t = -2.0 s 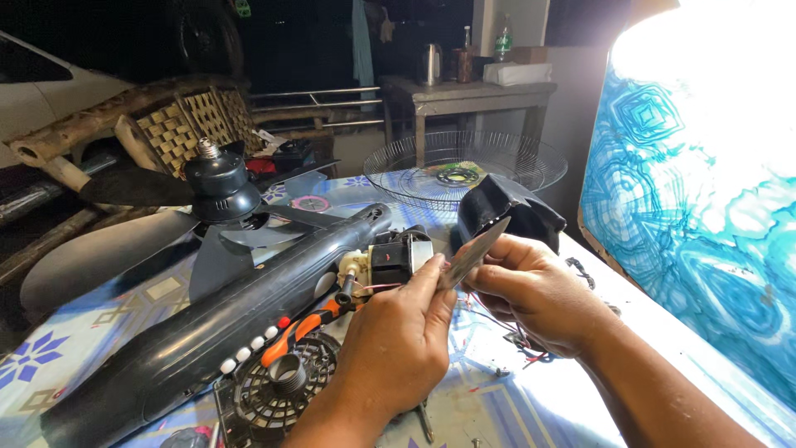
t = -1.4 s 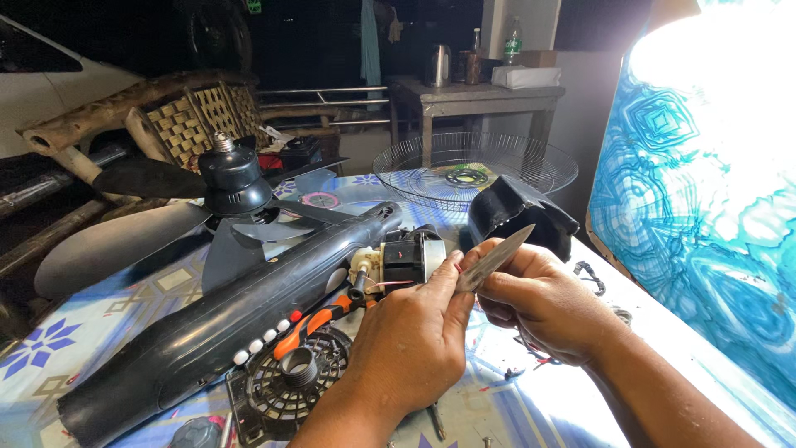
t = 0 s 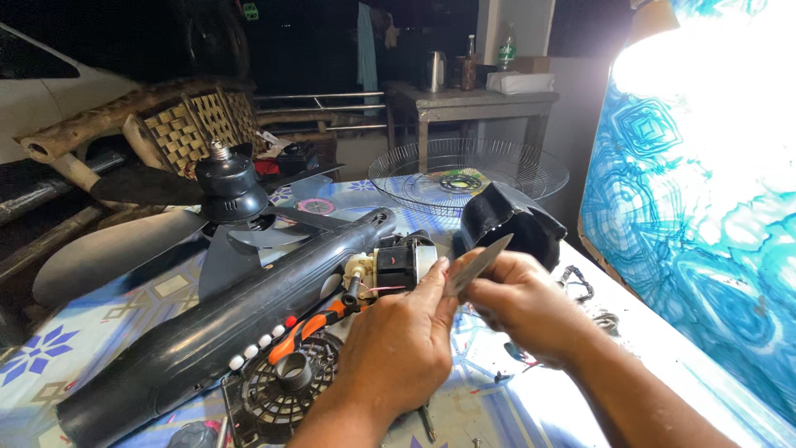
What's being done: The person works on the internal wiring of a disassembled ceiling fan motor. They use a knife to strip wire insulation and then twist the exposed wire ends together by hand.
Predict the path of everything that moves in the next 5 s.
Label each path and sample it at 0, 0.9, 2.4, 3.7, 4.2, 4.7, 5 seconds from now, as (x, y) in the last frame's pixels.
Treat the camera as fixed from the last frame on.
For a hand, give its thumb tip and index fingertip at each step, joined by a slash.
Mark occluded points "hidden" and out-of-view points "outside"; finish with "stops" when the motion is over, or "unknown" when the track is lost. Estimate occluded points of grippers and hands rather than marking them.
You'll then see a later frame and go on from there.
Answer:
knife with orange-brown handle: (463, 276) (411, 269) (461, 272) (463, 271) (466, 275) (451, 264) (434, 253)
left hand: (451, 298)/(444, 259) (430, 290)/(430, 291) (457, 291)/(439, 312) (454, 293)/(442, 313) (461, 294)/(440, 319) (438, 281)/(420, 304) (428, 272)/(423, 297)
right hand: (461, 284)/(448, 286) (470, 282)/(460, 280) (457, 275)/(444, 278) (470, 274)/(456, 278) (472, 281)/(457, 282) (478, 274)/(467, 279) (489, 271)/(476, 267)

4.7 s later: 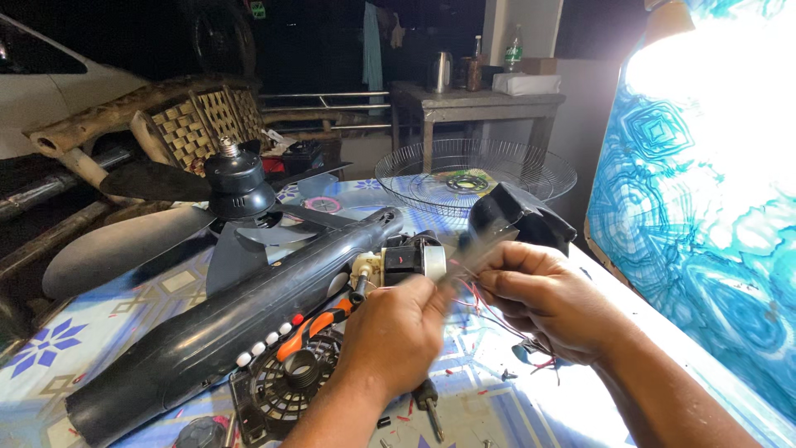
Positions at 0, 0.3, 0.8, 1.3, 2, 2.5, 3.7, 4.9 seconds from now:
knife with orange-brown handle: (461, 268) (445, 256) (477, 280) (477, 278) (479, 280) (472, 278) (477, 281) (481, 284)
left hand: (448, 284)/(430, 306) (439, 275)/(434, 300) (471, 298)/(450, 325) (472, 296)/(452, 321) (471, 296)/(449, 324) (461, 297)/(441, 313) (471, 301)/(445, 326) (473, 303)/(445, 323)
right hand: (489, 277)/(477, 282) (499, 274)/(486, 270) (479, 286)/(470, 296) (477, 284)/(462, 290) (481, 286)/(462, 291) (490, 283)/(482, 299) (489, 284)/(475, 286) (485, 287)/(466, 293)

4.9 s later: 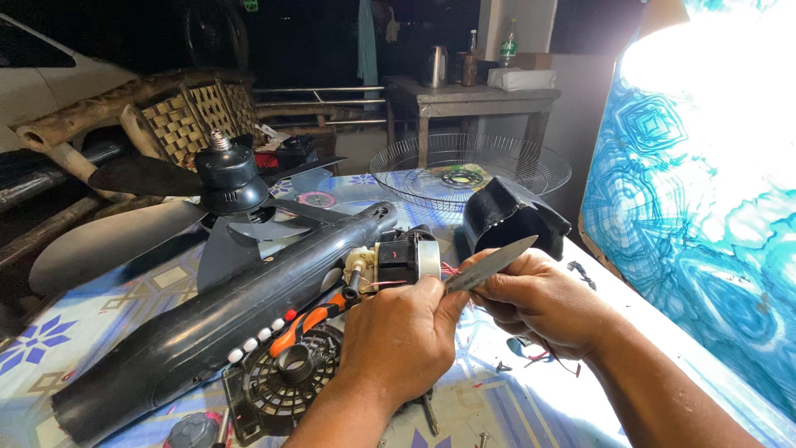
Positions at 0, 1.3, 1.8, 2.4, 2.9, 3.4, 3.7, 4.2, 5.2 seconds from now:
knife with orange-brown handle: (474, 274) (424, 241) (417, 237) (425, 243) (419, 237) (417, 236) (424, 239) (429, 243) (459, 337)
left hand: (465, 292)/(437, 313) (438, 285)/(438, 294) (436, 277)/(441, 284) (433, 283)/(434, 298) (439, 278)/(440, 286) (438, 278)/(441, 288) (437, 286)/(440, 293) (435, 294)/(434, 307) (444, 352)/(432, 335)
right hand: (478, 277)/(459, 283) (455, 282)/(454, 298) (463, 281)/(456, 282) (469, 272)/(468, 270) (463, 284)/(463, 285) (453, 288)/(451, 288) (455, 285)/(456, 284) (461, 284)/(460, 279) (516, 238)/(511, 242)

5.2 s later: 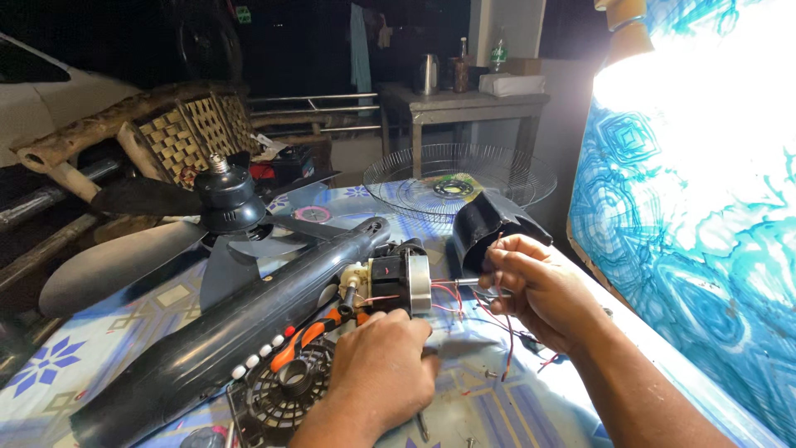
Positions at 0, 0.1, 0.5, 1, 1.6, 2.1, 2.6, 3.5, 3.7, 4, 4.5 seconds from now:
knife with orange-brown handle: (449, 347) (452, 355) (448, 366) stops
loose red wire: (509, 339) (505, 329) (450, 295) (354, 227) (361, 248) (401, 263) (403, 263) (376, 259) (385, 263) (388, 265) (393, 260)
left hand: (435, 361)/(423, 344) (442, 350)/(424, 340) (441, 327)/(445, 331) (356, 274)/(361, 287) (351, 292)/(354, 305) (372, 294)/(366, 297) (371, 293)/(366, 296) (363, 284)/(355, 290) (366, 291)/(360, 300) (368, 292)/(362, 301) (369, 297)/(365, 303)
right hand: (501, 251)/(496, 255) (493, 252)/(486, 255) (482, 251)/(471, 256) (470, 289)/(465, 281) (467, 313)/(453, 294) (472, 300)/(462, 299) (474, 309)/(479, 301) (472, 286)/(473, 278) (475, 261)/(477, 251) (403, 266)/(446, 253) (398, 265)/(428, 280)

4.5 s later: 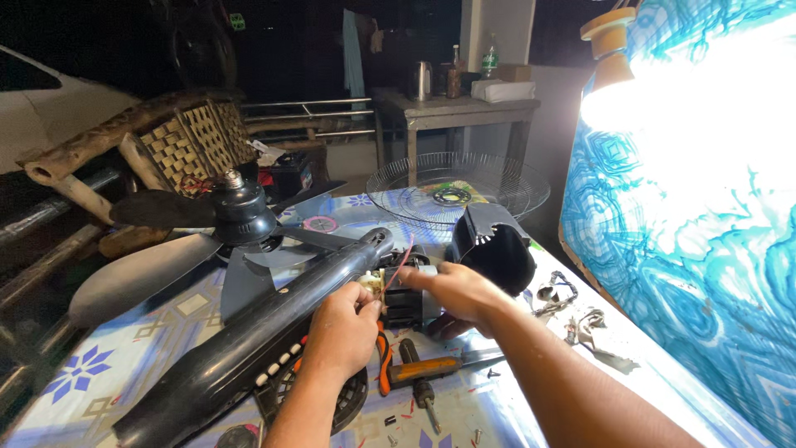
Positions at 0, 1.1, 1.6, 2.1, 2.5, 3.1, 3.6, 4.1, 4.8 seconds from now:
fan motor: (407, 296) (417, 294) (419, 298) (422, 301) (422, 299) stops
black fan stand column with buttons: (255, 341) (266, 317) (262, 318) (260, 318) (260, 316) (255, 313) (241, 315) stops
loose red wire: (399, 266) (416, 280) (402, 286) (391, 285) (394, 284) (398, 284) (387, 286) stops
left hand: (378, 301)/(373, 306) (379, 309)/(373, 308) (362, 292)/(362, 294) (353, 289)/(354, 295) (358, 296)/(356, 304) (372, 292)/(374, 288) (361, 292)/(357, 300) (359, 282)/(369, 291) (363, 281)/(363, 285)
right hand: (405, 271)/(430, 284) (423, 321)/(437, 257) (426, 327)/(445, 262) (426, 330)/(445, 265) (425, 329)/(444, 265) (419, 332)/(440, 262) stops

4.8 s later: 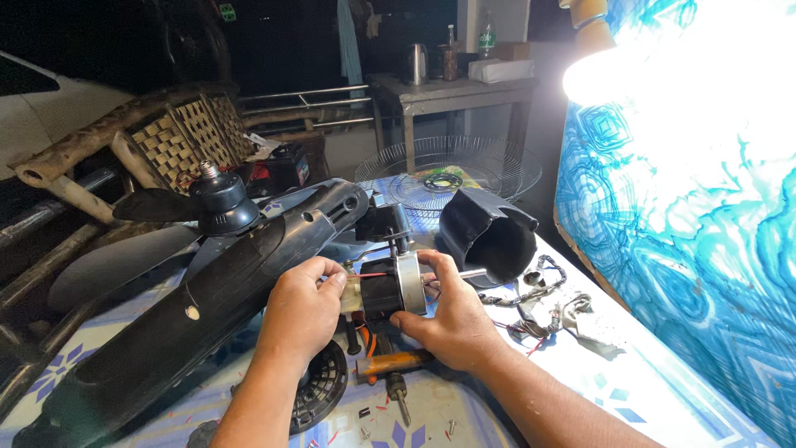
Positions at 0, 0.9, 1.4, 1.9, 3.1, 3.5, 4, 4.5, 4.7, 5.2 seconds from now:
black fan stand column with buttons: (203, 315) (206, 324) (213, 325) (205, 333) stops
loose red wire: (367, 275) (371, 279) (390, 273) (409, 267) (395, 286) (436, 255) (448, 274) (443, 273) (442, 280) (410, 284)
left hand: (340, 275)/(341, 279) (351, 274)/(347, 276) (355, 252)/(354, 258) (385, 277)/(380, 276) (392, 298)/(387, 292) (377, 298)/(366, 264) (377, 296)/(369, 272) (376, 296)/(370, 274) (377, 298)/(369, 274) (387, 289)/(384, 282)
right hand: (395, 322)/(417, 255) (398, 325)/(418, 262) (404, 316)/(418, 271) (402, 319)/(415, 265) (407, 305)/(402, 288) (468, 262)/(469, 256) (474, 274)/(474, 273) (473, 280)/(464, 269) (474, 283)/(465, 279) (439, 283)/(433, 277)

